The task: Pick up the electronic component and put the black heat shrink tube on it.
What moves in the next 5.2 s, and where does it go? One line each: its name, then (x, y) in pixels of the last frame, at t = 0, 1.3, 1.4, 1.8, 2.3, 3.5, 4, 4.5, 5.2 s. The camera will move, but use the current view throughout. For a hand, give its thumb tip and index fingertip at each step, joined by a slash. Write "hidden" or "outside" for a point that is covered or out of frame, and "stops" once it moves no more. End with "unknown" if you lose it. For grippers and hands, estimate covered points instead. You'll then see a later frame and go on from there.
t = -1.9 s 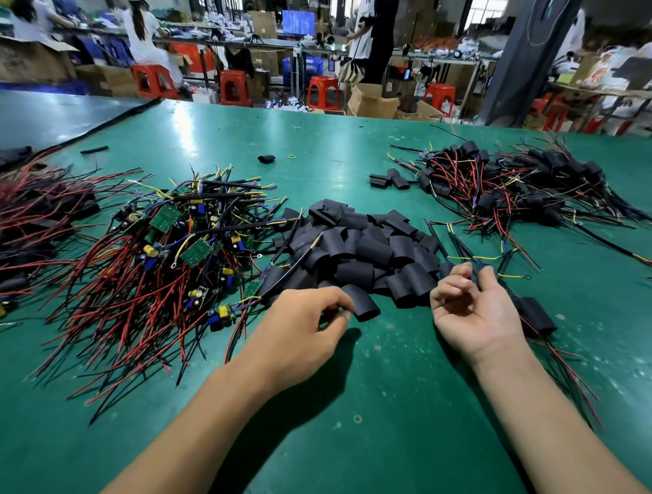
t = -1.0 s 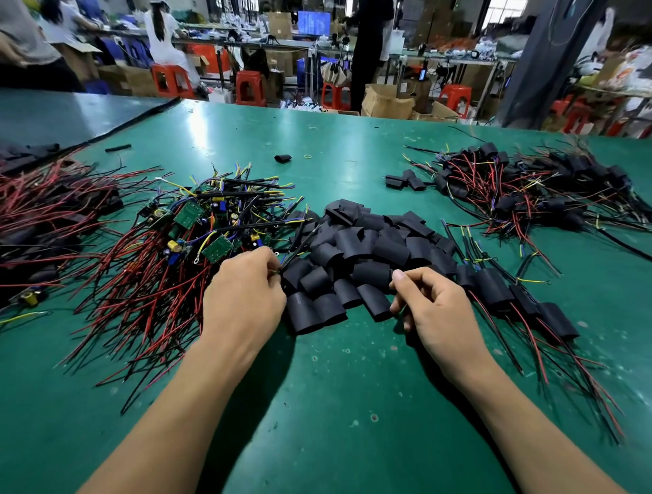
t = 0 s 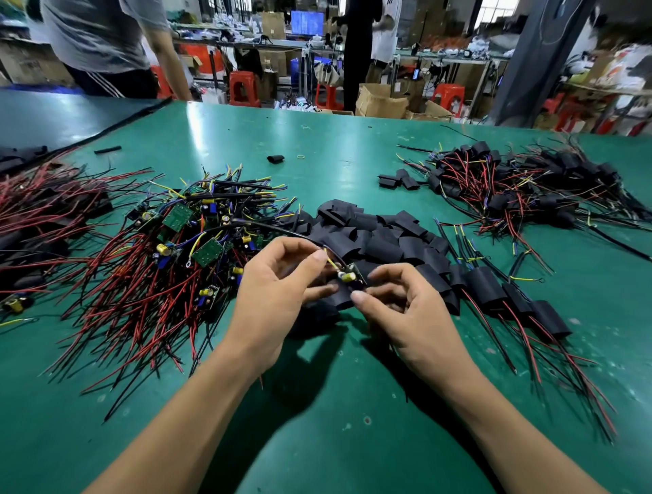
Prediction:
small circuit board with wires: (348, 276) (322, 270) (317, 266) (305, 257) (297, 256) (308, 262) (307, 263) (315, 257) (358, 262)
black heat shrink tube: hidden (384, 297) (392, 287) (436, 255) (439, 247) (434, 253) (427, 251) (430, 256) (391, 266)
left hand: (321, 257)/(320, 255) (313, 254)/(310, 249) (303, 248)/(299, 243) (292, 246)/(287, 242) (287, 250)/(279, 253) (301, 256)/(287, 258) (300, 256)/(288, 255) (304, 247)/(300, 251) (349, 269)/(354, 261)
right hand: (352, 297)/(366, 285) (376, 296)/(379, 292) (384, 287)/(385, 285) (443, 252)/(434, 248) (429, 254)/(432, 247) (421, 256)/(421, 244) (420, 255)/(418, 244) (419, 262)/(435, 269) (385, 271)/(373, 262)

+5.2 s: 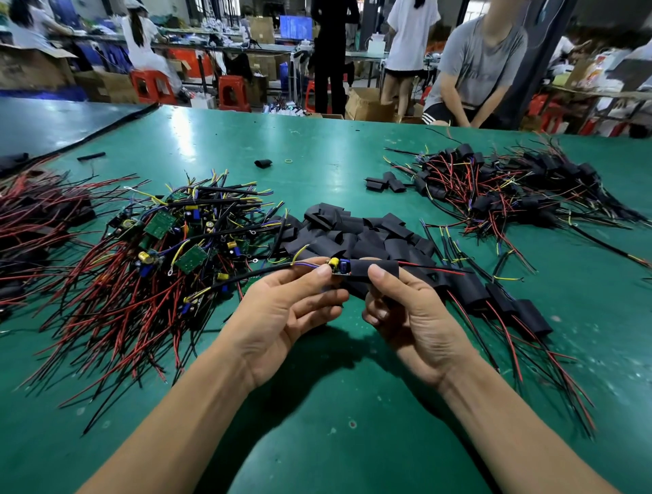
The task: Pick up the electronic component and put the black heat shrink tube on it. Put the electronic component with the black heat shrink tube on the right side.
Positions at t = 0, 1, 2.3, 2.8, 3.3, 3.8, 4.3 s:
small circuit board with wires: (339, 266) (349, 284) (497, 285) stops
black heat shrink tube: (373, 269) (356, 285) (497, 285) stops
small circuit board with wires: hidden hidden hidden (254, 278) (296, 271) (298, 258) (275, 277)
black heat shrink tube: hidden hidden hidden hidden hidden (317, 287) (303, 286)
left hand: (331, 273)/(337, 265) (333, 285)/(333, 272) (268, 287)/(258, 281) (253, 279)/(257, 276) (302, 279)/(299, 278) (303, 276)/(288, 250) (282, 289)/(282, 271)
right hand: (368, 274)/(356, 265) (361, 270)/(334, 280) (413, 256)/(399, 267) (338, 311)/(337, 303) (312, 342)/(303, 317) (313, 337)/(307, 317) (314, 325)/(311, 298)

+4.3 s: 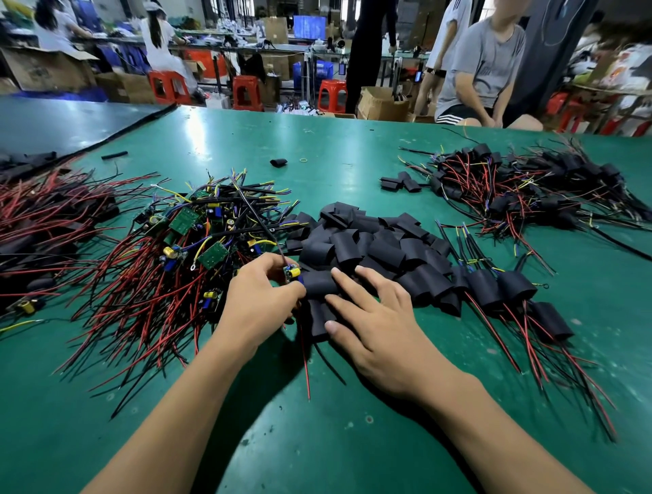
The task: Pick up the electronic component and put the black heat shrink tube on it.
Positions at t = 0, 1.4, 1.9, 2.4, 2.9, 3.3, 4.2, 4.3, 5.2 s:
small circuit board with wires: (292, 274) (310, 264) (306, 263) (290, 246) (287, 255) (284, 252) (273, 250) stops
black heat shrink tube: (320, 283) (421, 251) (427, 258) (403, 282) (402, 295) (413, 289) (417, 273) (418, 273) (409, 280)
left hand: (299, 286)/(300, 268) (302, 253)/(299, 252) (315, 275)/(297, 256) (304, 251)/(280, 240) (306, 268)/(292, 253) (303, 262)/(289, 253) (295, 257)/(272, 249) (295, 257)/(272, 248) (296, 256)/(274, 243)
right hand: (331, 321)/(327, 295) (412, 261)/(410, 247) (416, 260)/(417, 243) (409, 268)/(410, 262) (378, 312)/(401, 270) (395, 294)/(410, 277) (398, 272)/(405, 259) (401, 270)/(408, 260) (388, 282)/(395, 265)

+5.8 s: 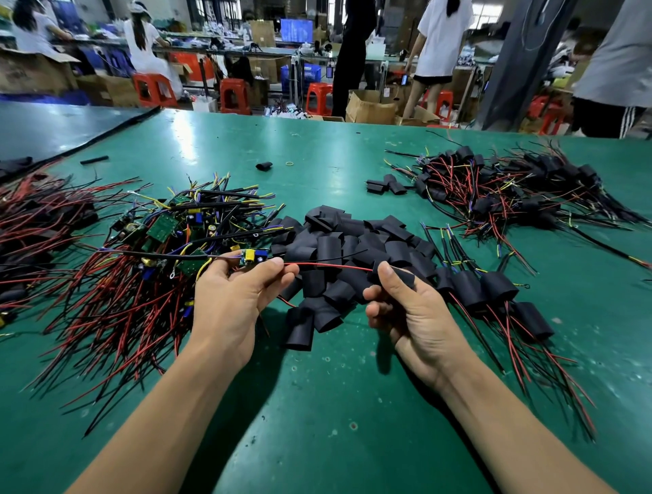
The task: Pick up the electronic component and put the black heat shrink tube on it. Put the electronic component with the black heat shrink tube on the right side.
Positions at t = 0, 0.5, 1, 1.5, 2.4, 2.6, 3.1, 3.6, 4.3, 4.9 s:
small circuit board with wires: (255, 256) (268, 259) (272, 258) (316, 268) (344, 277) (351, 285) (361, 289) (388, 274) (455, 283) (501, 288)
black heat shrink tube: (394, 277) (408, 271) (392, 277) (387, 281) (376, 284) (369, 289) (367, 289) (390, 274) (456, 283) (501, 288)
left hand: (281, 260)/(257, 247) (293, 265)/(269, 250) (299, 266)/(276, 251) (297, 249)/(328, 257) (336, 272)/(338, 279) (342, 273)/(346, 281) (341, 286)/(343, 280) (336, 288)/(334, 281) (293, 293)/(279, 300) (275, 286)/(276, 275)
right hand: (379, 269)/(375, 275) (394, 262)/(389, 260) (371, 275)/(370, 268) (370, 281)/(363, 265) (354, 284)/(348, 275) (350, 289)/(343, 275) (353, 290)/(343, 275) (392, 260)/(379, 268) (496, 270)/(454, 255) (301, 352)/(296, 325)

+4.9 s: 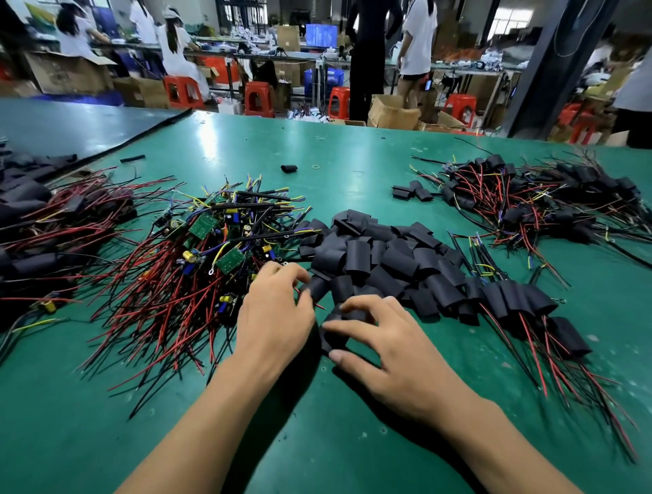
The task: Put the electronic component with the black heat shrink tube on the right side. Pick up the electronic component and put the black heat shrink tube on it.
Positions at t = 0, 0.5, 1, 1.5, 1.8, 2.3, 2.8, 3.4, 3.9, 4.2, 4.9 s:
small circuit board with wires: hidden hidden hidden hidden (214, 278) (246, 284) hidden hidden (322, 295) (332, 278) (323, 281)
black heat shrink tube: (335, 332) (344, 334) (349, 341) (354, 341) (356, 338) (360, 332) (366, 324) (376, 311) (380, 309) (381, 306) (399, 286)
left hand: (307, 286)/(308, 276) (274, 266)/(239, 224) (281, 271)/(276, 266) (264, 285)/(263, 263) (268, 286)/(275, 268) (312, 270)/(312, 265) (336, 263)/(333, 252) (350, 313)/(350, 281) (318, 255)/(322, 262) (319, 252)/(312, 255) (323, 252)/(310, 260)
right hand: (333, 352)/(327, 326) (347, 347)/(351, 335) (345, 354)/(340, 320) (345, 352)/(343, 320) (346, 348)/(346, 318) (349, 340)/(354, 310) (352, 336)/(352, 307) (365, 321)/(366, 290) (372, 315)/(378, 292) (372, 314)/(377, 291) (398, 297)/(396, 274)

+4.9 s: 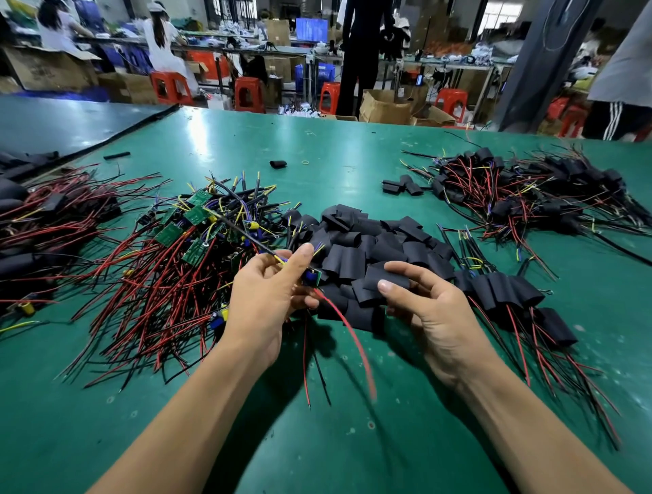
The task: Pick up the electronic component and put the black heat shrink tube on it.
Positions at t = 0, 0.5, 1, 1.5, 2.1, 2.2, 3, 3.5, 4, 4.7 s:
small circuit board with wires: (310, 276) (321, 272) (284, 264) (274, 260) (284, 263) (294, 265) (349, 264) (350, 271) (350, 272) (363, 269)
black heat shrink tube: (386, 280) (412, 267) (419, 265) (411, 267) (408, 266) (402, 270) (390, 271) (388, 274) (387, 272) (399, 269)
left hand: (309, 247)/(296, 255) (321, 259)/(316, 253) (279, 228)/(268, 248) (267, 224)/(259, 246) (283, 226)/(275, 250) (298, 234)/(291, 256) (338, 266)/(345, 259) (341, 274)/(344, 268) (340, 274)/(345, 269) (354, 275)/(361, 276)
right hand: (384, 291)/(383, 268) (412, 273)/(410, 266) (416, 272)/(412, 267) (408, 276)/(402, 267) (407, 275)/(398, 267) (400, 278)/(391, 267) (390, 283)/(379, 263) (389, 285)/(375, 264) (389, 283)/(377, 264) (392, 274)/(391, 263)

